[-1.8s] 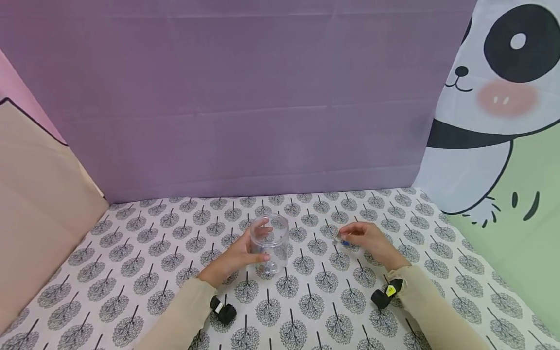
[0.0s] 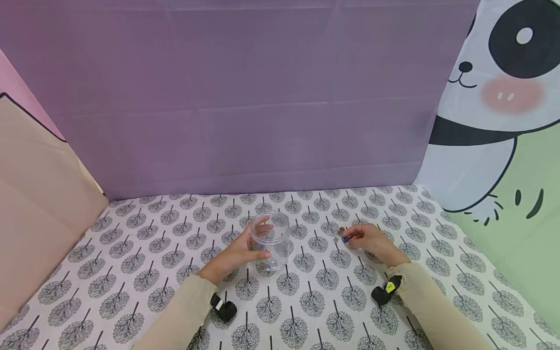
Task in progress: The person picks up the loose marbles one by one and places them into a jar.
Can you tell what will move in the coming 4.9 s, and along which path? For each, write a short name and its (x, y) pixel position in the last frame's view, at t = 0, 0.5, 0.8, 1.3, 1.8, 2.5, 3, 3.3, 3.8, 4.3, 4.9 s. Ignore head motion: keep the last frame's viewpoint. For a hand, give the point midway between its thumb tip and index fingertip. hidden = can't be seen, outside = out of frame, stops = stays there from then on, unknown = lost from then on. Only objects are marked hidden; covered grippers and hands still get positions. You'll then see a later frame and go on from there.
blue marble: (346, 239) (346, 239) (346, 239) (346, 239) (345, 237) (342, 236) (338, 234) (334, 232) (327, 229) (320, 225) (311, 219)
right hand: (335, 239) (335, 238) (335, 239) (334, 238) (334, 237) (331, 236) (328, 234) (324, 231) (317, 229) (311, 226) (300, 220)

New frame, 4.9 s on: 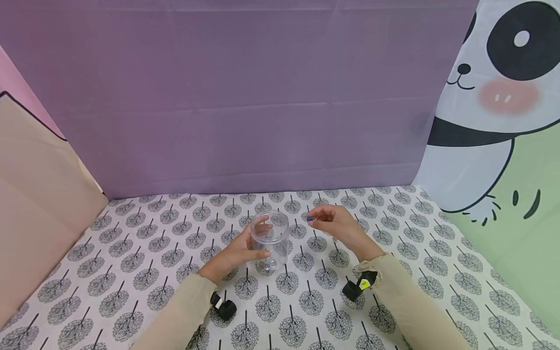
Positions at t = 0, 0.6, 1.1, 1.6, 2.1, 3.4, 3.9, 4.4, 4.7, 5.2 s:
blue marble: (311, 219) (300, 215) (291, 215) (285, 219) (282, 221) (270, 265) stops
right hand: (300, 220) (290, 216) (281, 216) (276, 220) (274, 222) (288, 220) (305, 219) (318, 218) (323, 218) (326, 219)

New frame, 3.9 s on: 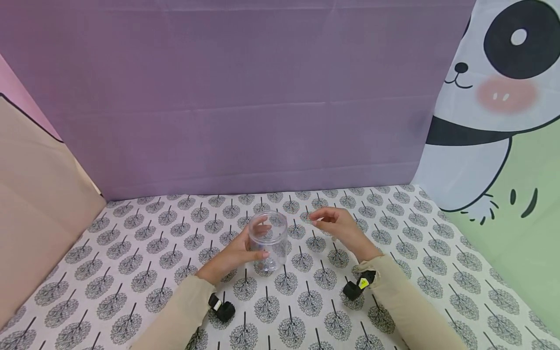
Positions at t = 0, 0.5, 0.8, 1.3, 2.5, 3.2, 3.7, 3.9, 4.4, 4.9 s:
right hand: (304, 219) (317, 219) (322, 218) (325, 220) (329, 225) (329, 229) (330, 230) (329, 231) (328, 229) (326, 227)

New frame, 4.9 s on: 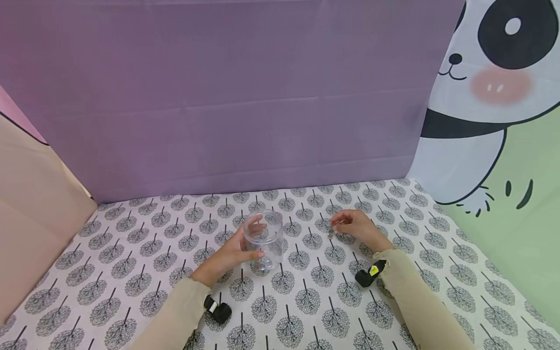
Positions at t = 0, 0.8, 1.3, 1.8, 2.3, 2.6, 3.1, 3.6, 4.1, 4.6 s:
red marble: (333, 223) (325, 219) (317, 217) (309, 212) (302, 211) (297, 211) (290, 210) (283, 212) (278, 215) (275, 216)
right hand: (323, 224) (315, 220) (307, 218) (300, 213) (292, 212) (288, 211) (281, 211) (275, 214) (270, 216) (267, 217)

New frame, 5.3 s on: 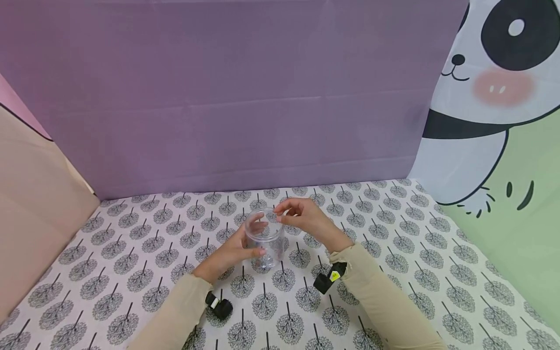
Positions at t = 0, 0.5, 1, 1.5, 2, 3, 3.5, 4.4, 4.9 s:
red marble: (277, 214) (268, 264) stops
right hand: (269, 215) (281, 214) (299, 215) (314, 216) (321, 218) (324, 225) (322, 229) stops

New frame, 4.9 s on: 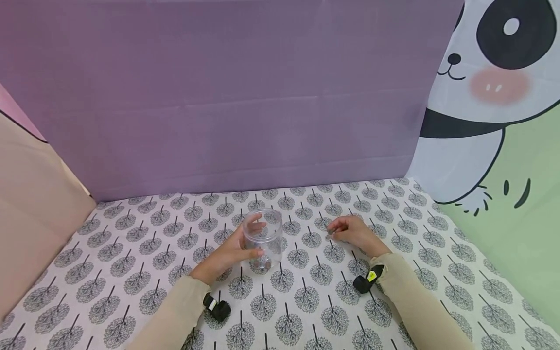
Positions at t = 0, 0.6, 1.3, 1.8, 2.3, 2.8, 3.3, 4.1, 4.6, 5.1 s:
green marble: (331, 232) (331, 231) (330, 229) (325, 228) (318, 227) (312, 221) (306, 218) (299, 215) (294, 215) (286, 217)
right hand: (322, 232) (320, 231) (320, 226) (314, 224) (309, 225) (303, 219) (297, 218) (290, 215) (285, 214) (277, 216)

